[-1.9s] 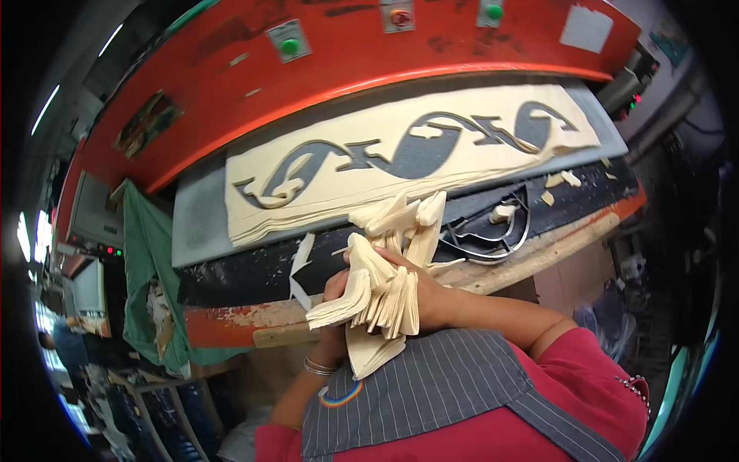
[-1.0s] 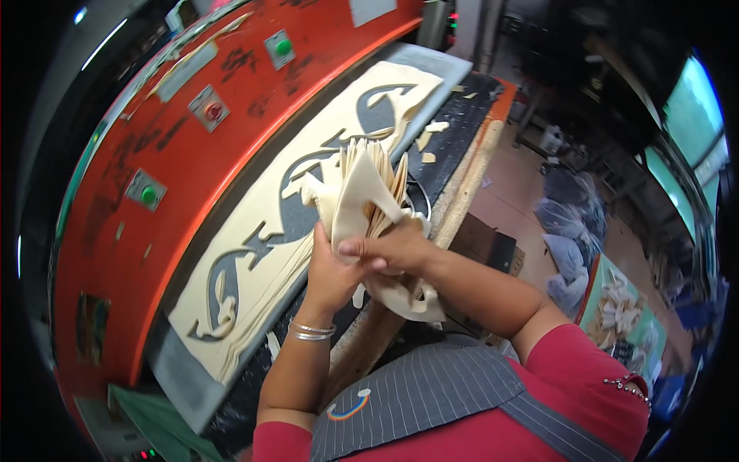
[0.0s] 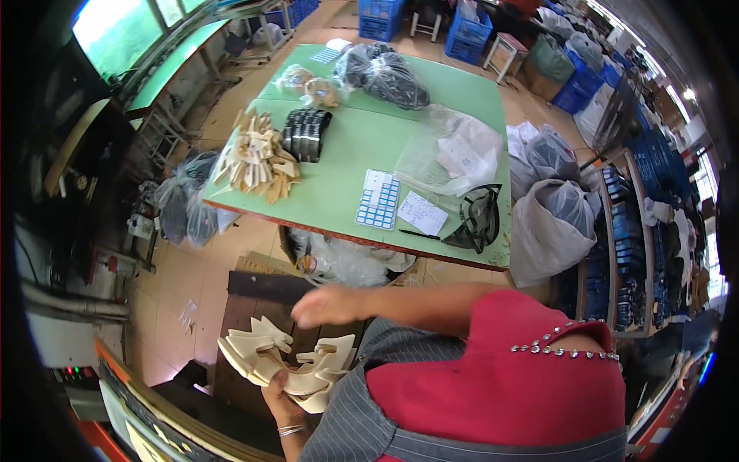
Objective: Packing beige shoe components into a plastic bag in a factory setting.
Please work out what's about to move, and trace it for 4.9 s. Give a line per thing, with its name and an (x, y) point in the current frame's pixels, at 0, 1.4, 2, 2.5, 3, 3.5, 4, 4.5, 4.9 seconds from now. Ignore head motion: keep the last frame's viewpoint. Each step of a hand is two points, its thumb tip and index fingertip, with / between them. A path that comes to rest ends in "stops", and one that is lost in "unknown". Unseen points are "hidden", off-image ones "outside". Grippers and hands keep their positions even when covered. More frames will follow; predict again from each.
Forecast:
bundle of beige shoe components: (286, 364) (282, 307) (281, 353) (282, 340) (284, 331) (266, 330) (283, 308) (311, 346) (309, 358)
thin rubber band: hidden hidden hidden hidden hidden hidden (282, 263) (284, 286) hidden
left hand: (282, 377)/(279, 362) (296, 329)/(273, 307) (288, 371)/(270, 349) (299, 367)/(224, 325) (300, 371)/(269, 319) (277, 343)/(246, 331) (306, 340)/(272, 335) (308, 373)/(302, 366) (311, 378)/(298, 367)
right hand: (305, 321)/(299, 316) (289, 307)/(269, 300) (257, 333)/(252, 338) (266, 321)/(247, 323) (261, 322)/(256, 317) (276, 243)/(257, 282) (311, 211)/(264, 262) (298, 228)/(273, 274) (353, 387)/(324, 397)

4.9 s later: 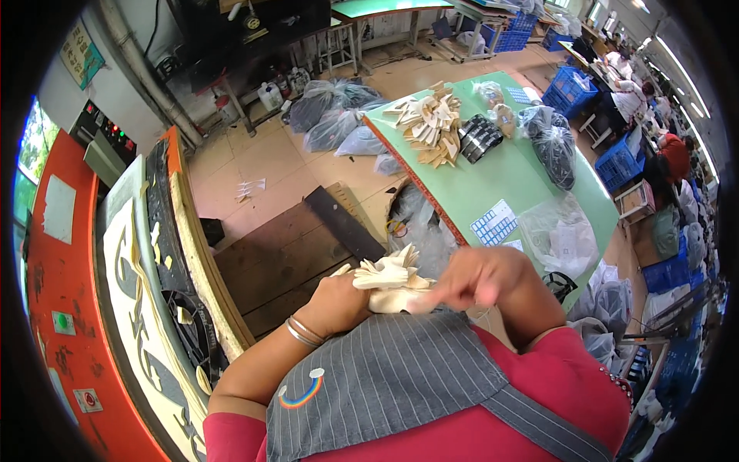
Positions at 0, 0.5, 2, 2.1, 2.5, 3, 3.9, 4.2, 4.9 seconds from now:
bundle of beige shoe components: (389, 281) (322, 257) (325, 255) (323, 243) (442, 112) (452, 118) hidden hidden hidden
layered beige sheet with cutouts: (144, 335) (144, 335) (144, 335) (144, 335) (144, 335) (144, 335) (121, 295) (121, 292) (131, 311)
left hand: (374, 297)/(371, 281) (333, 274)/(315, 246) (327, 277)/(314, 248) (327, 277)/(313, 246) (265, 238)/(266, 234) (153, 226)/(148, 230) (117, 241)/(123, 250) (120, 250)/(123, 254) (119, 266)/(125, 267)
right hand: (487, 294)/(422, 303) (361, 312)/(348, 288) (332, 310)/(316, 271) (330, 288)/(318, 258) (429, 122)/(430, 126) (460, 116)/(477, 118) (145, 189)/(147, 191) (122, 222)/(125, 227) (109, 228)/(106, 229)

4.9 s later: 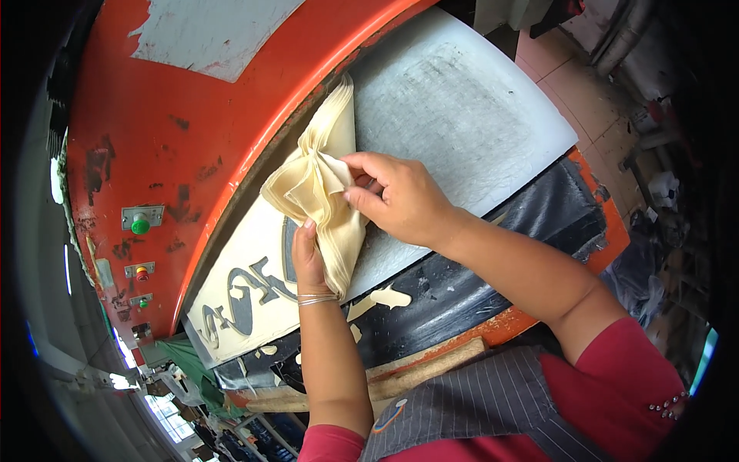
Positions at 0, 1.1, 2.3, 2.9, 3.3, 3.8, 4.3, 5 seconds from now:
left hand: (310, 219)/(325, 201) (313, 218)/(323, 199) (321, 226)/(322, 202) (319, 227)/(321, 203) (327, 228)/(322, 202) (343, 228)/(338, 208) stops
right hand: (348, 193)/(346, 162) (341, 194)/(346, 186) (348, 213)/(355, 194) (343, 207)/(351, 201) (370, 196)/(364, 185) (394, 195)/(381, 180) (376, 215)/(380, 191) (374, 216)/(378, 190)

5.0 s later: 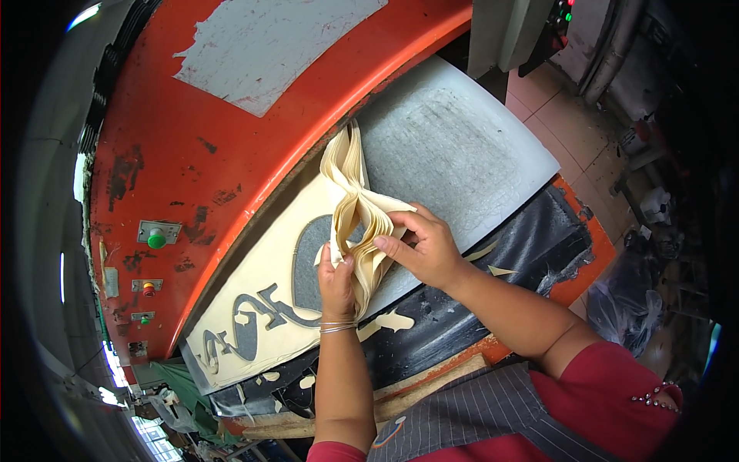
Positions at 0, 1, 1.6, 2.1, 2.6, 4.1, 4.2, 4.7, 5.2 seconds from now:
layered beige sheet with cutouts: (289, 274) (288, 270) (287, 269) (293, 264) (279, 295) hidden hidden hidden hidden
curved metal cutting die: hidden hidden hidden hidden (293, 415) outside outside outside outside
left hand: (349, 255)/(344, 236) (347, 260)/(341, 232) (346, 261)/(339, 233) (356, 253)/(349, 228) (436, 263)/(410, 240) (453, 444)/(456, 439) (441, 450)/(447, 445) (460, 430)/(464, 421) (484, 424)/(486, 417)
right hand: (383, 242)/(385, 220) (364, 250)/(362, 206) (359, 249)/(360, 204) (369, 238)/(365, 197) (325, 312)/(304, 263) outside outside outside (432, 429)/(427, 429)

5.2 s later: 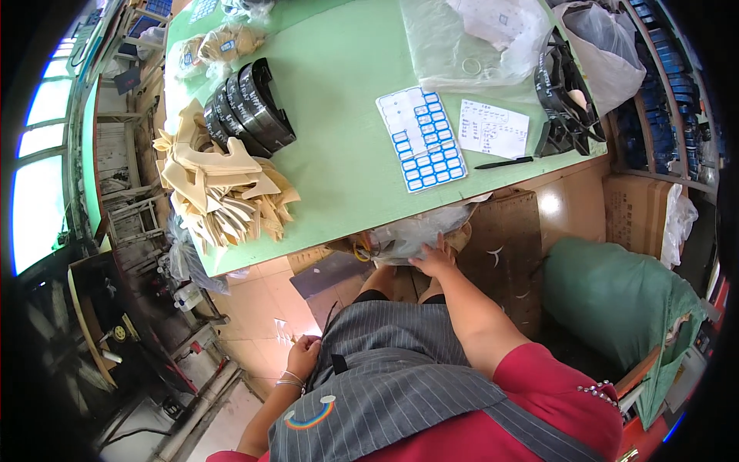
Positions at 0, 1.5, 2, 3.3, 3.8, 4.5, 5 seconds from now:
clear plastic bag: hidden hidden hidden (685, 221) (669, 206) (689, 202) (685, 217)
crumpled clear plastic wrapping: (413, 234) (451, 232) (434, 224) hidden hidden hidden hidden
left hand: (318, 341)/(318, 340) (408, 302)/(414, 281) (386, 315)/(389, 306) (574, 198)/(567, 198) (586, 168)/(577, 167) (665, 187)/(671, 173) (660, 206)/(662, 198)
right hand: (415, 257)/(427, 246) (451, 233)/(465, 231) (434, 192)/(435, 189) (661, 220)/(657, 222) (659, 204)/(659, 209) (671, 216)/(673, 211) (671, 233)/(673, 227)

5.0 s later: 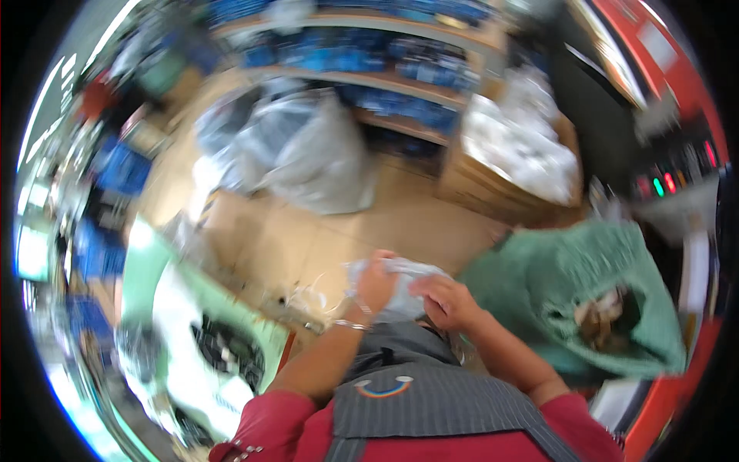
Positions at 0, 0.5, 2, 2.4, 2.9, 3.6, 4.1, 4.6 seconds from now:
bundle of beige shoe components: (199, 443) (199, 443) (186, 422) (168, 459) outside outside outside outside
clear plastic bag: (395, 289) (394, 369) outside outside outside outside outside outside
left hand: (400, 271)/(396, 258) (396, 370)/(404, 361) outside outside outside outside outside outside
right hand: (429, 293)/(421, 288) (375, 342)/(363, 333) (192, 436)/(172, 417) (166, 460)/(155, 447) outside outside (205, 448)/(195, 439) (217, 456)/(204, 449)

